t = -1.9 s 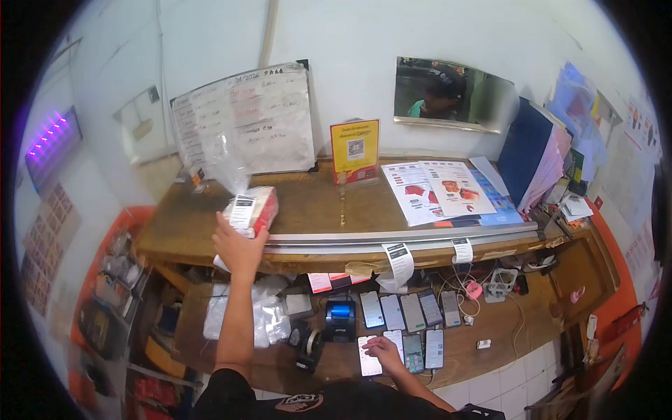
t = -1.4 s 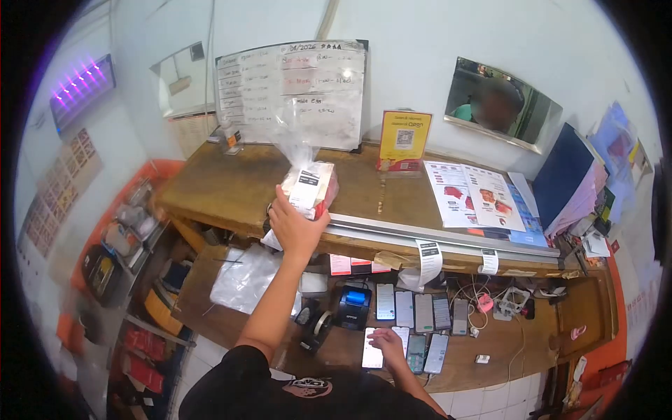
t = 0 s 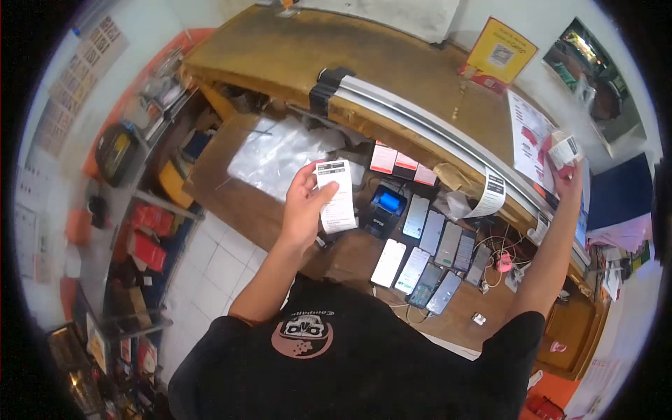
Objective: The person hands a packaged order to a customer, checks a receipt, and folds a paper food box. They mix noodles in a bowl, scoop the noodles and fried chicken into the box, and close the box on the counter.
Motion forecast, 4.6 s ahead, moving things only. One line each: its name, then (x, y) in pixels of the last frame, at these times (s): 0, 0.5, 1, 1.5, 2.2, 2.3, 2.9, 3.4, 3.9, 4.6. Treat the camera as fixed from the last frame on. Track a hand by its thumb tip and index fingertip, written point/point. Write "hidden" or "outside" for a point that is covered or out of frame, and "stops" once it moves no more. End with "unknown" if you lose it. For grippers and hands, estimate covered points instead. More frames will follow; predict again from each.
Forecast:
bagged food box with label: (563, 153) (565, 167) (565, 167) hidden hidden hidden hidden hidden hidden hidden
white printed receipt: (336, 196) (349, 199) (261, 251) (170, 332) (166, 383) (166, 388) (126, 418) (100, 410) hidden hidden
left hand: (334, 184)/(323, 164) (352, 192)/(354, 183) (218, 273)/(216, 262) (131, 378)/(127, 373) (150, 401)/(152, 400) (149, 402)/(151, 401) unknown
right hand: (575, 158)/(569, 154) (471, 205)/(473, 189) (273, 302)/(269, 294) (165, 386)/(162, 380) (142, 376)/(143, 374) (134, 368)/(135, 366) (116, 419)/(118, 419) (98, 392)/(97, 391) (82, 376)/(82, 375) (84, 379)/(83, 378)

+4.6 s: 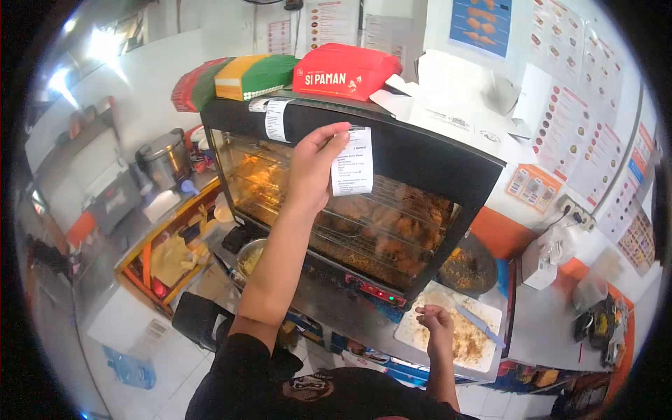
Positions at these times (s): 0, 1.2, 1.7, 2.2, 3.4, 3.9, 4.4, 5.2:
white printed receipt: (353, 162) (369, 150) (394, 147) hidden (419, 149) stops
steel bowl of noodles: (253, 258) (253, 258) (253, 258) (253, 258) (253, 258) (253, 258) (258, 260) (291, 285)
left hand: (346, 135)/(349, 127) (355, 124)/(363, 120) (361, 124)/(368, 115) (386, 139)/(381, 138) (386, 139)/(370, 121) (247, 290)/(243, 292) (255, 279)/(254, 281) (281, 308)/(280, 307)
right hand: (428, 313)/(427, 309) (421, 331)/(421, 327) (414, 327)/(416, 324) (409, 325)/(413, 320) (393, 326)/(395, 324) (383, 332)/(383, 330) (355, 319)/(355, 315) (341, 327)/(344, 323)

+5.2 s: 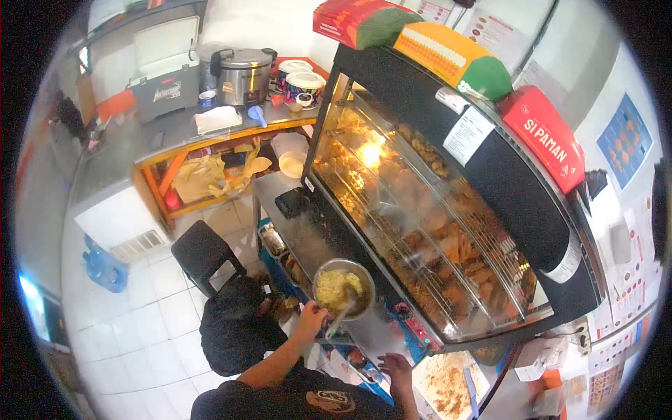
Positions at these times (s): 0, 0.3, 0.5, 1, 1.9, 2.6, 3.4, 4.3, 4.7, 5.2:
steel bowl of noodles: (343, 289) (375, 324) (378, 330) (382, 336) (383, 336) (388, 334) (380, 338) (391, 337) stops
green-handled mixing spoon: (340, 315) (373, 346) (386, 350) (399, 354) (399, 349) (394, 344) (395, 341) (398, 352) (392, 341) (402, 347)
left hand: (324, 311)/(322, 307) (351, 344)/(348, 342) (356, 350)/(353, 348) (353, 347)/(351, 344) (353, 341)/(352, 337) (353, 339)/(354, 334) (355, 342)/(352, 340) stops
right hand: (388, 362)/(389, 356) (355, 356)/(361, 351) (375, 365)/(388, 357) (400, 370)/(407, 360) (401, 354)/(405, 347) (399, 357)/(398, 352) (394, 355)/(397, 353) (403, 365)/(403, 356) (401, 347)/(398, 342) (406, 353)/(408, 345)

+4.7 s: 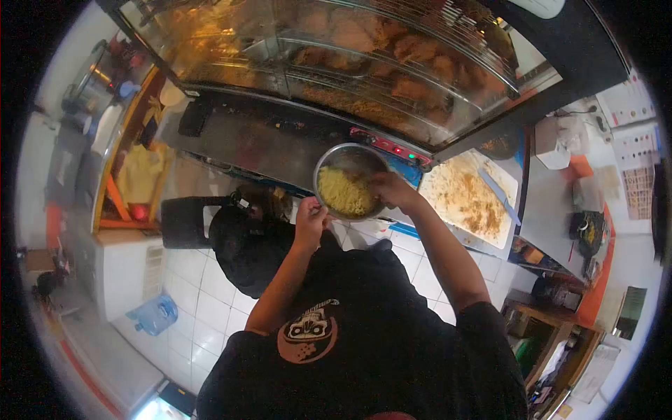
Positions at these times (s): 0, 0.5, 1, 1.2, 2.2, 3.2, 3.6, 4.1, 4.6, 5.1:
steel bowl of noodles: (352, 182) (353, 183) (353, 182) (349, 180) (344, 180) (348, 180) (341, 177) stops
green-handled mixing spoon: (363, 181) (378, 182) (365, 211) (366, 185) (358, 181) (351, 203) (348, 178) (365, 163) (350, 191) (356, 194)
right hand: (373, 186)/(369, 180) (385, 189)/(382, 177) (380, 222)/(379, 217) (381, 200)/(378, 190) (363, 191)/(358, 179) (364, 221)/(360, 207) (354, 185)/(348, 174) (372, 169)/(368, 159) (364, 201)/(360, 193) (373, 211)/(370, 204)

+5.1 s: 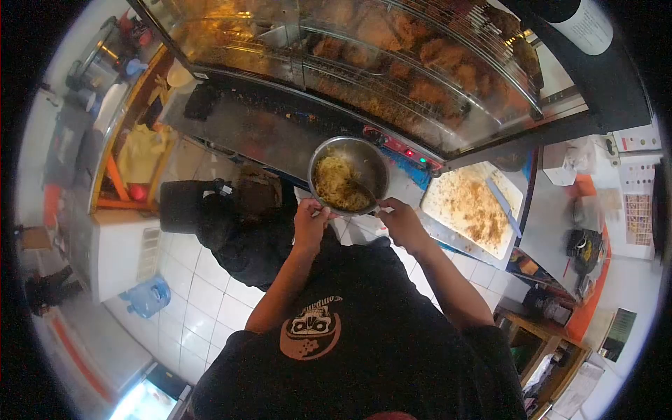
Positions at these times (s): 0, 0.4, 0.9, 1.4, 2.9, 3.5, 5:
green-handled mixing spoon: (366, 195) (352, 173) (370, 169) (373, 162) (364, 177) (379, 177) (371, 173)
right hand: (382, 215)/(379, 207) (368, 191)/(363, 178) (386, 179)/(379, 165) (381, 171)/(376, 163) (370, 182)/(365, 171) (383, 180)/(382, 169) (378, 185)/(375, 182)

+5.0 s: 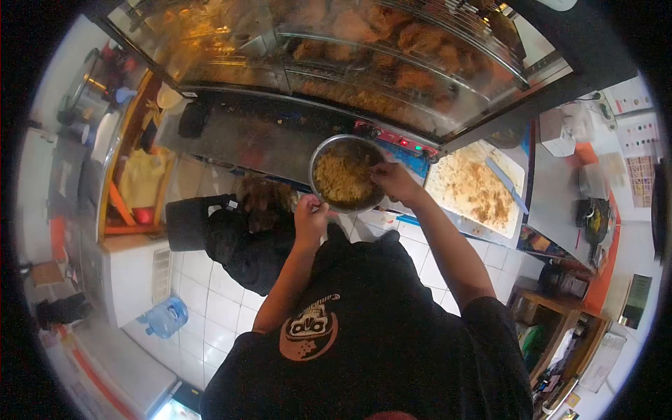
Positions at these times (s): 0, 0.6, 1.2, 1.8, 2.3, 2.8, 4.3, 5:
green-handled mixing spoon: (368, 167) (382, 172) (354, 182) (362, 202) (373, 193) (369, 170) (354, 174) (370, 157)
right hand: (375, 177)/(372, 175) (382, 174)/(379, 163) (372, 196)/(368, 186) (382, 216)/(372, 206) (383, 207)/(377, 195) (377, 179)/(374, 170) (367, 186)/(366, 176) (382, 173)/(376, 159)

